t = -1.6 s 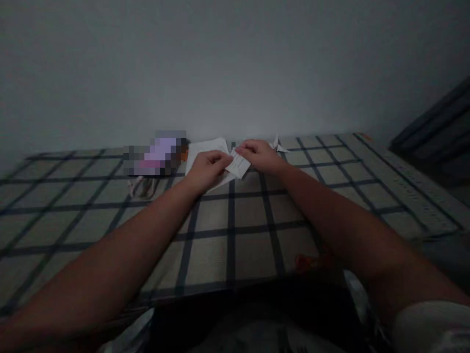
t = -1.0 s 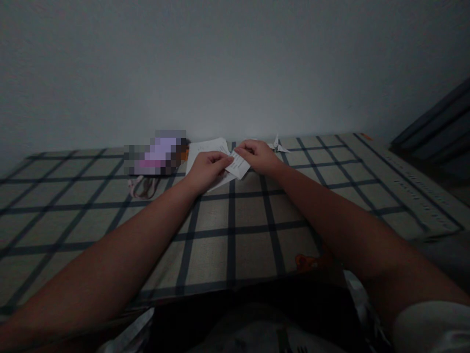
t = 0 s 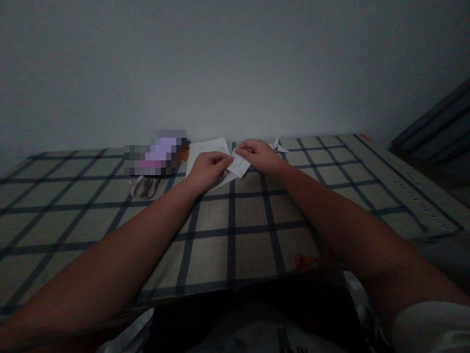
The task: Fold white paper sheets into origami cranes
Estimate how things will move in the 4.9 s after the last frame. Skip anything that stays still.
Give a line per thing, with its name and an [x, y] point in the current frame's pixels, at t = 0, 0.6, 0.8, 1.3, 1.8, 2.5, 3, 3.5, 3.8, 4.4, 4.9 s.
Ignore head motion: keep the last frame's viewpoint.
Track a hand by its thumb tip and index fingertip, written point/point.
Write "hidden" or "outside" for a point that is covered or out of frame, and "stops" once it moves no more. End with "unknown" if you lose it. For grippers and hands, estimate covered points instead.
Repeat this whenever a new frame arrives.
small folded white printed paper: [238, 164] [233, 167] [231, 166] [233, 156] [234, 147] [234, 147] [235, 153] [239, 157] [231, 151] stops
left hand: [235, 159]/[234, 164] [231, 156]/[231, 158] [229, 152]/[228, 155] [228, 150]/[227, 155] [230, 152]/[227, 151] [229, 155]/[229, 151] [228, 153]/[229, 146] [230, 157]/[232, 146] [224, 149]/[223, 152] [224, 149]/[217, 136] [228, 154]/[224, 142]
right hand: [235, 151]/[237, 156] [235, 157]/[238, 161] [233, 155]/[238, 160] [240, 144]/[246, 150] [239, 146]/[245, 155] [241, 144]/[244, 151] [242, 147]/[238, 142] [242, 147]/[238, 146] [242, 140]/[240, 148] [239, 146]/[236, 144] [239, 153]/[233, 139]

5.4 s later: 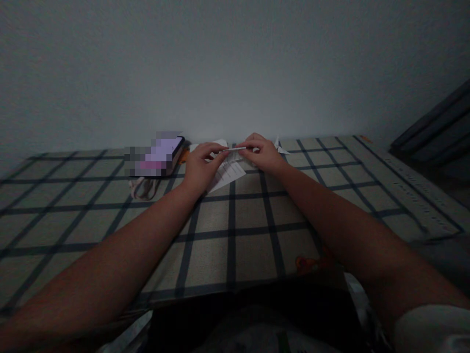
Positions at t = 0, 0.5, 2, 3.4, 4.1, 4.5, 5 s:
small folded white printed paper: [234, 150] [235, 164] [243, 158] [231, 152] [225, 148] [250, 140] [235, 134]
left hand: [229, 153]/[228, 151] [229, 153]/[228, 154] [231, 159]/[230, 152] [220, 155]/[221, 145] [217, 147]/[206, 127] [218, 154]/[223, 143] [219, 142]/[218, 149]
right hand: [239, 152]/[235, 150] [236, 154]/[236, 155] [243, 145]/[238, 143] [236, 144]/[243, 151] [243, 152]/[234, 145] [246, 142]/[242, 143] [244, 138]/[249, 146]

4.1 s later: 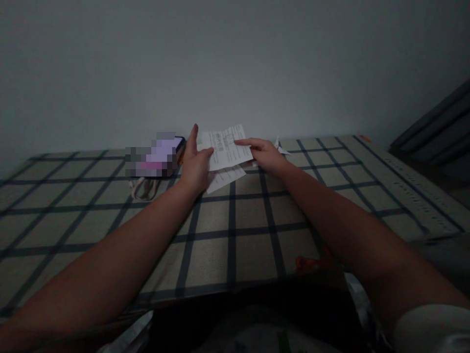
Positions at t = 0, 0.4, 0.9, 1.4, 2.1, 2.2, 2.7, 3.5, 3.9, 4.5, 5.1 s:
small folded white printed paper: [225, 148] [250, 140] [234, 134] [233, 137] [228, 143] [230, 144] [231, 145] [230, 148] [229, 149] [232, 154] [228, 150]
left hand: [217, 147]/[205, 127] [217, 154]/[223, 143] [218, 142]/[218, 149] [223, 149]/[206, 131] [232, 158]/[216, 131] [232, 157]/[214, 131] [232, 158]/[213, 131] [232, 163]/[219, 134] [228, 155]/[223, 143] [223, 148]/[230, 147] [231, 159]/[223, 138]
right hand: [242, 152]/[233, 145] [246, 142]/[242, 143] [243, 138]/[249, 146] [243, 145]/[243, 143] [236, 151]/[238, 155] [237, 150]/[240, 154] [235, 155]/[240, 159] [234, 162]/[237, 163] [235, 154]/[239, 159] [236, 155]/[238, 158] [235, 152]/[236, 153]

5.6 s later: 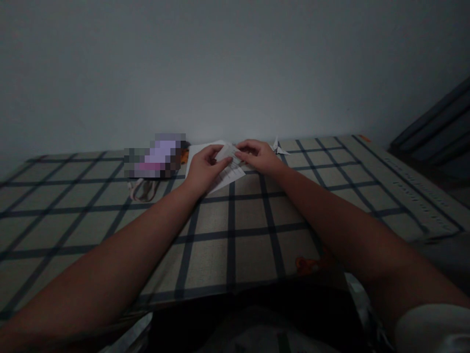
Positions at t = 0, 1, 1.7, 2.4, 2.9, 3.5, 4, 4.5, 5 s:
small folded white printed paper: [229, 154] [230, 159] [232, 162] [232, 165] [234, 157] [233, 156] [230, 155] [230, 155] [228, 151]
left hand: [233, 159]/[229, 151] [231, 155]/[227, 149] [233, 155]/[231, 153] [229, 154]/[229, 153] [226, 153]/[223, 153] [230, 153]/[225, 156] [230, 154]/[228, 157] [233, 154]/[231, 157] [227, 150]/[227, 158]
right hand: [234, 155]/[233, 153] [234, 152]/[236, 155] [234, 155]/[234, 153] [233, 157]/[233, 156] [236, 150]/[241, 153] [236, 153]/[240, 160] [235, 153]/[242, 160] [233, 150]/[244, 161] [235, 148]/[240, 158]

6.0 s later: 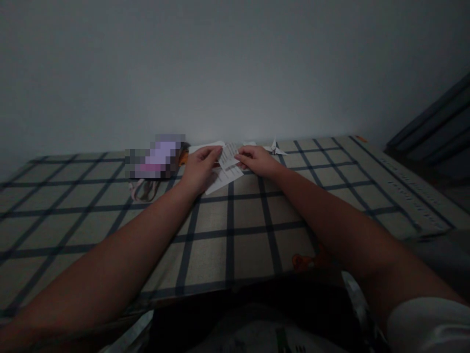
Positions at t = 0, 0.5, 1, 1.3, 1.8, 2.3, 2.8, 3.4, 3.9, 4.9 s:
left hand: [224, 149]/[224, 152] [229, 157]/[227, 157] [228, 147]/[228, 149] [224, 147]/[225, 152] [225, 153]/[225, 154] [224, 150]/[225, 155] [223, 151]/[225, 144] [224, 158]/[229, 143] [227, 161]/[229, 141] [231, 161]/[227, 146]
right hand: [235, 157]/[236, 162] [235, 157]/[235, 162] [233, 150]/[234, 157] [233, 153]/[231, 156] [234, 160]/[228, 159] [234, 158]/[228, 153] [239, 153]/[232, 150] [240, 151]/[236, 149] [241, 151]/[236, 148] [233, 158]/[229, 152]

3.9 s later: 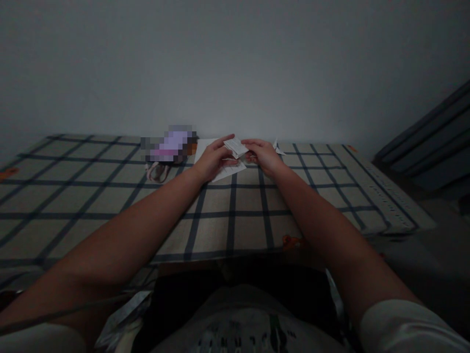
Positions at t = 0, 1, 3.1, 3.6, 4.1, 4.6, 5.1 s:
small folded white printed paper: [236, 148] [233, 149] [231, 154] [232, 155] [231, 154] [233, 156] [229, 156]
right hand: [245, 146]/[241, 143] [238, 152]/[234, 146] [237, 153]/[234, 153] [236, 152]/[235, 154] [237, 149]/[236, 155] [242, 147]/[237, 148] [239, 153]/[233, 149]

